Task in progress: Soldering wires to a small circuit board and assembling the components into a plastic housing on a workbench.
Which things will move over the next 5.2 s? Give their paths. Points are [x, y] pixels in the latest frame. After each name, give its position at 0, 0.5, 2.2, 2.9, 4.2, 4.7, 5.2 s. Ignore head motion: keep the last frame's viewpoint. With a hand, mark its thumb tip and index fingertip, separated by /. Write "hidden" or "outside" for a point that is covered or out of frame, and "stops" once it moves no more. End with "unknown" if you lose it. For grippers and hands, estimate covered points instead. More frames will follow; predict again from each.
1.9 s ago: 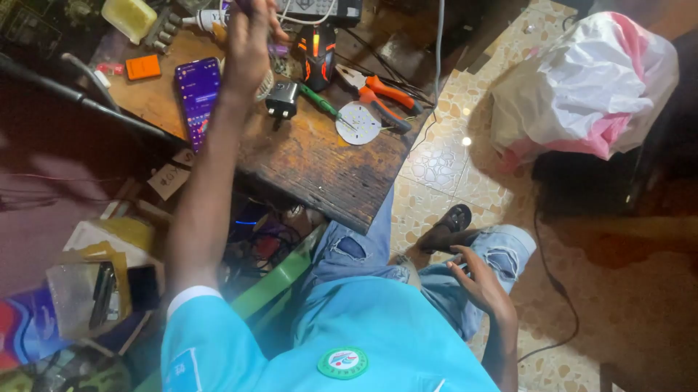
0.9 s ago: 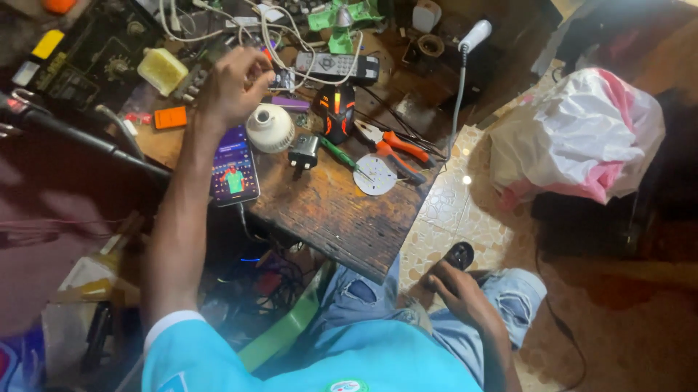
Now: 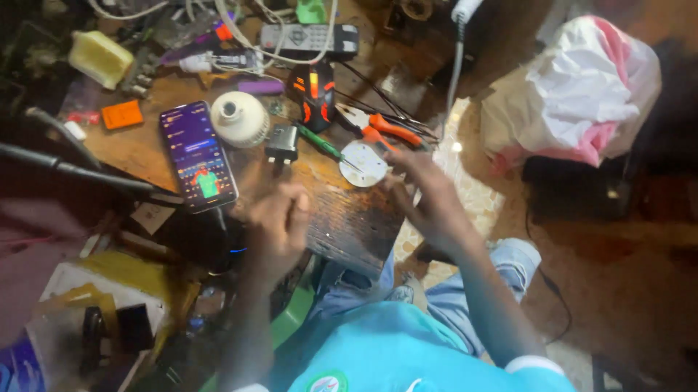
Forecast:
purple battery with wires: [260, 86] [260, 86] hidden [375, 325] [307, 239] [293, 205] [315, 272]
round LED plate with wires: [363, 163] [363, 163] [363, 163] [363, 163] [363, 163] [356, 162] [370, 193]
left hand: [300, 195]/[308, 202] [305, 195]/[306, 190] [328, 306]/[354, 288] [368, 301]/[374, 304] [315, 208]/[324, 217] [299, 174]/[305, 177] [306, 224]/[314, 225]
right hand: [392, 188]/[384, 152] [364, 186]/[358, 166] unknown

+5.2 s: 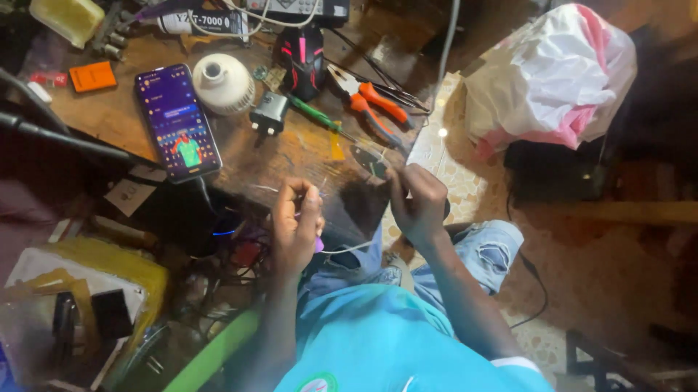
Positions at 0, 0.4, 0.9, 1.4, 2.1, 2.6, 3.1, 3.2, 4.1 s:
purple battery with wires: [316, 243] [324, 234] [302, 228] [354, 217] [325, 182] stops
round LED plate with wires: [371, 161] [391, 172] [371, 151] [371, 151] [373, 151] [390, 144] [456, 194] [467, 211] [530, 208]
white plastic bulb housing: [224, 84] [224, 84] [224, 84] [224, 84] [230, 84] [208, 64] [331, 152] [358, 172] [392, 193]
left hand: [308, 190]/[316, 193] [311, 204]/[319, 203] [277, 204]/[276, 196] [337, 200]/[333, 187] [243, 103]/[212, 58] [189, 69]/[178, 50] [296, 163]/[308, 134] [335, 186]/[335, 150] [374, 204]/[398, 185]
right hand: [389, 169]/[387, 179] [414, 185]/[401, 193] [389, 195]/[391, 177] [366, 219]/[359, 210] [385, 177]/[367, 134] [399, 180]/[386, 109] [453, 240]/[462, 157] [462, 245]/[476, 166] [505, 238]/[551, 189]

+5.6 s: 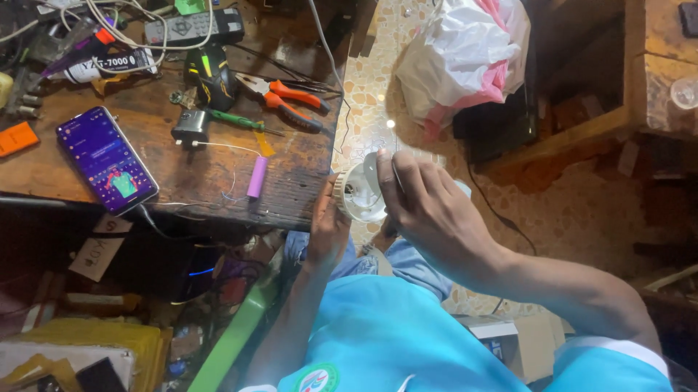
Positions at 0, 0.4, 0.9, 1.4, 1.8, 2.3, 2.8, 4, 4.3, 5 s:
round LED plate with wires: [376, 174] [393, 182] [401, 175] [384, 196] [347, 205] [348, 219] [357, 205] [310, 191] [307, 190] hidden
white plastic bulb housing: [360, 193] [367, 190] [372, 180] [356, 190] [338, 193] [342, 191] [347, 189] [300, 174] [291, 174] [284, 173]
left hand: [339, 193]/[345, 171] [345, 194]/[346, 175] [342, 180]/[354, 174] [311, 184]/[320, 190] [301, 182]/[314, 190] [307, 176]/[321, 186] [307, 175]/[317, 182] [305, 164]/[288, 149] [301, 163]/[289, 157] [295, 166]/[290, 163]
right hand: [395, 193]/[383, 153] [404, 183]/[388, 158] [391, 193]/[403, 147] [375, 219]/[408, 150] [354, 234]/[365, 173] [348, 247]/[362, 179] [349, 222]/[383, 164] [315, 194]/[312, 161] [305, 163]/[300, 151] [300, 163]/[309, 163]

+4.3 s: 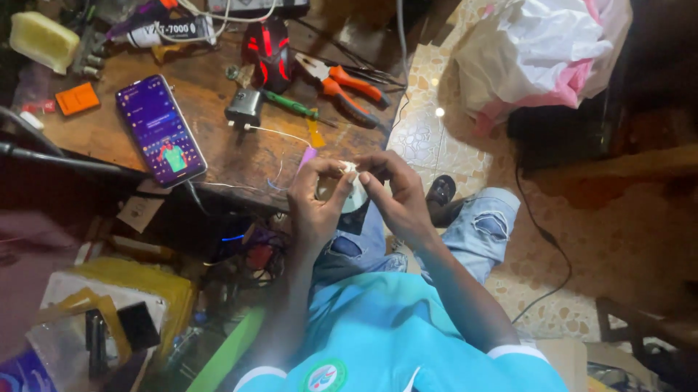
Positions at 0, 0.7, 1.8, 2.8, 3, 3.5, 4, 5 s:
round LED plate with wires: [353, 197] hidden [333, 169] stops
white plastic bulb housing: [342, 185] [334, 180] [329, 194] [301, 198] [299, 195] [325, 178] [327, 170] [332, 164]
small round green circuit board: [232, 73] [232, 73] [232, 73] hidden hidden [370, 168] [359, 176] [349, 177]
left hand: [355, 175]/[344, 167] [348, 177]/[343, 172] [336, 184]/[331, 185] [304, 192]/[300, 194] [302, 188]/[299, 192] [330, 177]/[330, 181] [340, 167]/[334, 175] [335, 164]/[340, 163]
right hand: [359, 176]/[356, 161] [352, 171]/[361, 172] [308, 97]/[304, 92] [207, 81]/[197, 79] [206, 64]/[209, 58] [370, 166]/[358, 157] [366, 169]/[350, 160] [350, 177]/[349, 150]

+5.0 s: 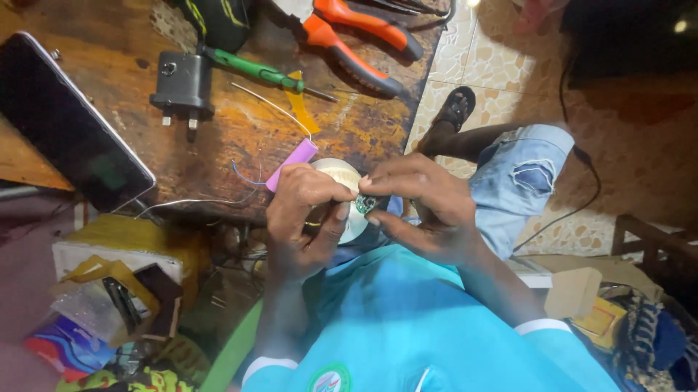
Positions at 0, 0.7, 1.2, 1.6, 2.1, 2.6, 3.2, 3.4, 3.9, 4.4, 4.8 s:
small round green circuit board: [365, 204] [364, 200] [362, 202] [359, 201] [361, 201] [362, 200] [371, 193] [375, 194] [374, 203] [375, 204] [404, 209]
left hand: [344, 206]/[351, 198] [345, 209]/[349, 196] [345, 213]/[350, 201] [344, 212]/[349, 199] [346, 213]/[353, 199] [349, 211]/[352, 198] [354, 214]/[347, 211] [353, 212]/[347, 212] [334, 212]/[337, 210] [339, 213]/[337, 210] [357, 222]/[354, 219]
right hand: [368, 217]/[365, 183] [368, 209]/[366, 182] [363, 214]/[362, 179] [357, 208]/[352, 173] [362, 211]/[359, 173] [363, 212]/[355, 177] [387, 194]/[366, 180] [390, 198]/[370, 183] [376, 218]/[376, 186] [382, 217]/[372, 183] [423, 216]/[387, 187]

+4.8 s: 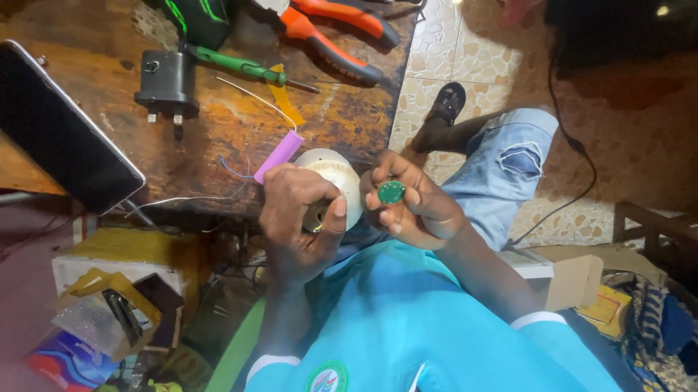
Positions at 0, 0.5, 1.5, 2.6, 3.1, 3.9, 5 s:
white plastic bulb housing: [329, 194] [333, 189] [332, 188] [270, 192] [248, 184] [210, 133] [210, 133]
small round green circuit board: [390, 193] [365, 193] [357, 192] [347, 163] [320, 157] [320, 172] [322, 173]
left hand: [342, 203]/[340, 202] [342, 202]/[344, 194] [343, 196]/[341, 198] [252, 240]/[189, 208] [284, 211]/[220, 185] [225, 203]/[171, 180] [175, 98]/[169, 73]
right hand: [409, 198]/[374, 173] [362, 214]/[376, 159] [360, 210]/[369, 149] [342, 178]/[345, 153] [321, 170]/[326, 147] [318, 180]/[322, 157] [335, 170]/[331, 166]

